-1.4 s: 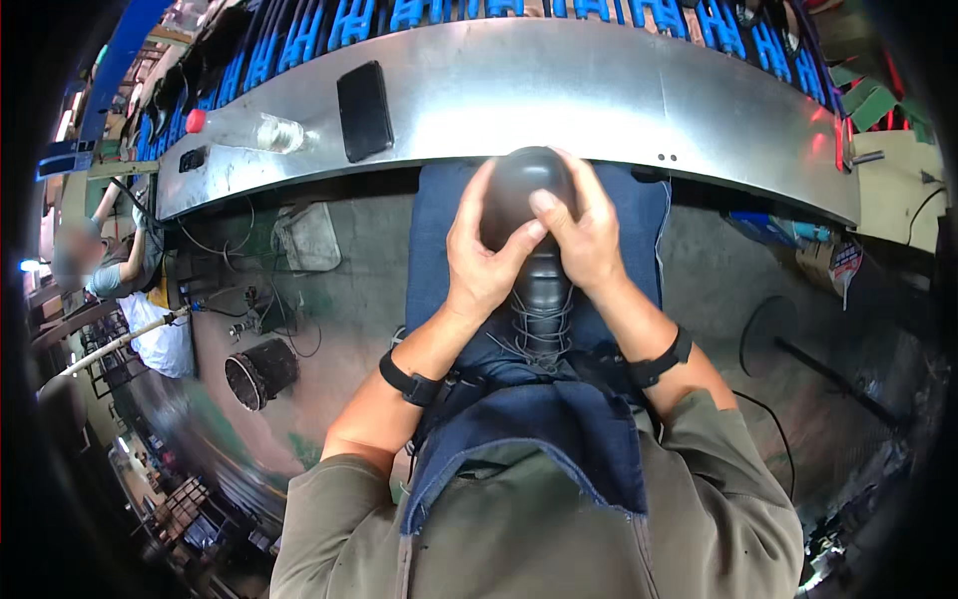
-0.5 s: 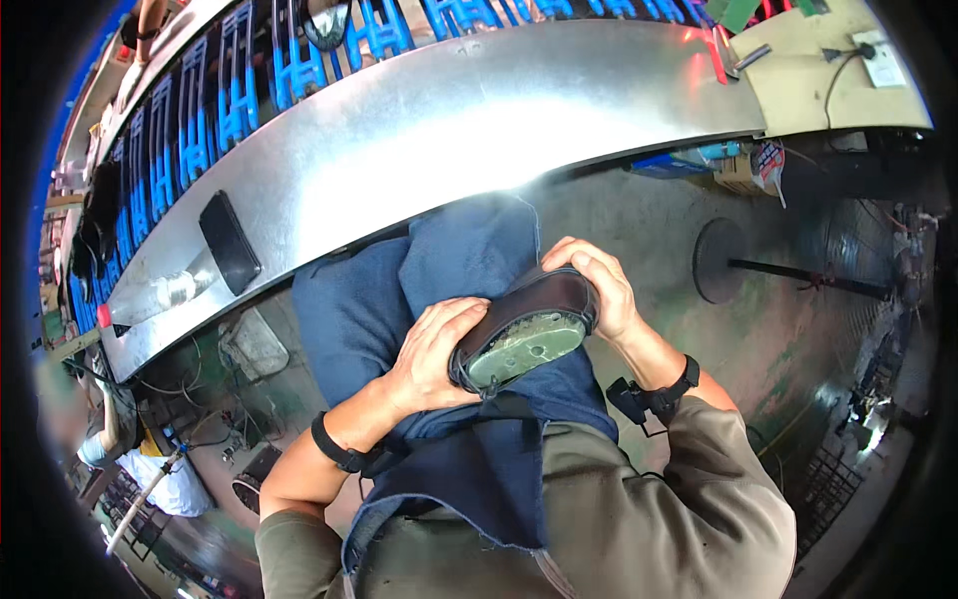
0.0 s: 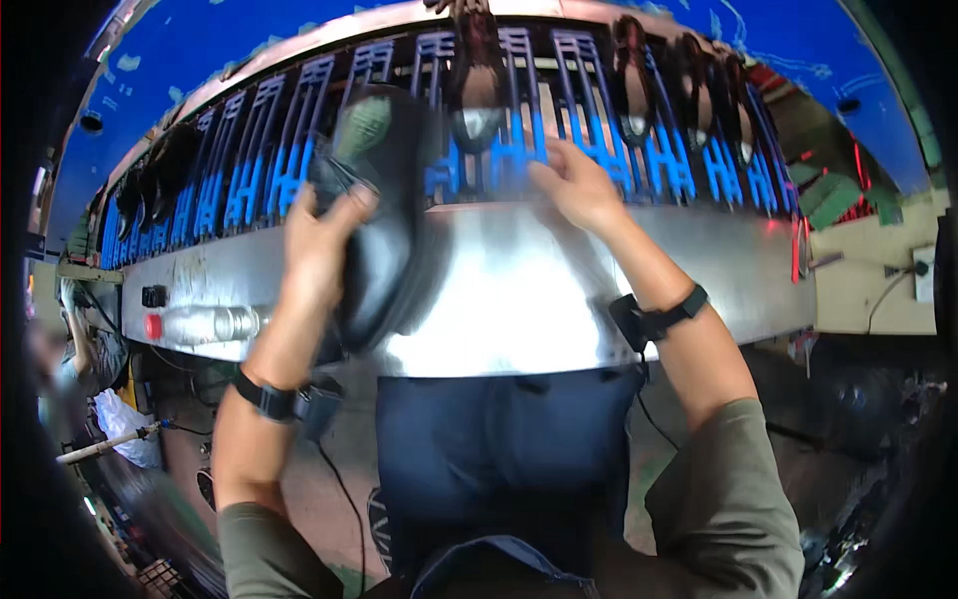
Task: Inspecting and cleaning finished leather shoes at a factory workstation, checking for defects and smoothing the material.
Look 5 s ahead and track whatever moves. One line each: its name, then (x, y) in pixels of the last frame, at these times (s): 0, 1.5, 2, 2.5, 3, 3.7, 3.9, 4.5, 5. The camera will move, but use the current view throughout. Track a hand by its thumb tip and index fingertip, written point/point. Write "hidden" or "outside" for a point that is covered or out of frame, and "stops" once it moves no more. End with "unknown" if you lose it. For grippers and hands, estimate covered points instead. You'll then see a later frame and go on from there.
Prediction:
black leather shoe upper on a last: (476, 82) (594, 265) (616, 326) (567, 527) (559, 490) (498, 598) (499, 594) (502, 589) (506, 596)
black rubber shoe sole: hidden hidden (433, 491) (417, 460) (400, 543) outside outside outside outside
right hand: (527, 165)/(541, 148) (628, 323)/(659, 300) (658, 350)/(698, 321) (585, 517)/(576, 464) (587, 508)/(552, 489) (547, 594)/(491, 544) (548, 586)/(493, 539) (547, 574)/(496, 535) (546, 570)/(495, 534)

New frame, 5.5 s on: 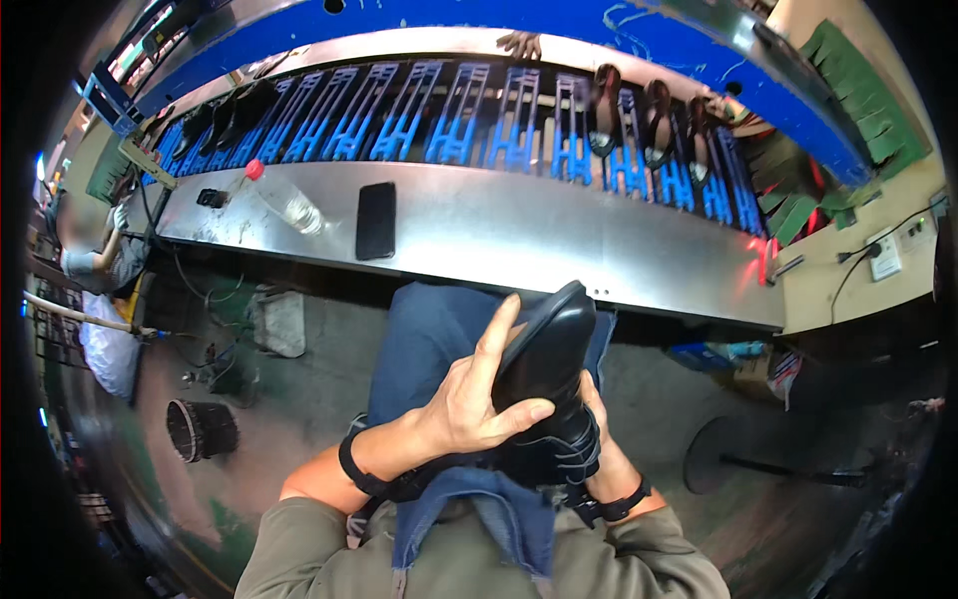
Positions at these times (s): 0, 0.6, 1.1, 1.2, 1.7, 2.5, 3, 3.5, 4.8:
black leather shoe upper on a last: (551, 392) (554, 395) (456, 353) (445, 365) (473, 400) (470, 415) (472, 406) (472, 414) (523, 319)
black rubber shoe sole: (534, 326) (538, 325) (514, 326) (504, 333) (526, 361) (513, 379) (525, 405) (516, 405) (532, 381)
left hand: (546, 412)/(506, 295) (543, 409)/(532, 291) (454, 340)/(454, 281) (434, 340)/(455, 295) (474, 353)/(474, 278) (481, 340)/(454, 261) (468, 334)/(450, 259) (460, 321)/(450, 268) (528, 391)/(513, 343)
right hand: (581, 367)/(529, 356) (554, 373)/(524, 372) (497, 388)/(501, 367) (487, 395)/(501, 387) (485, 359)/(503, 283) (483, 396)/(483, 301) (493, 348)/(482, 310) (503, 393)/(489, 329) (512, 325)/(521, 276)

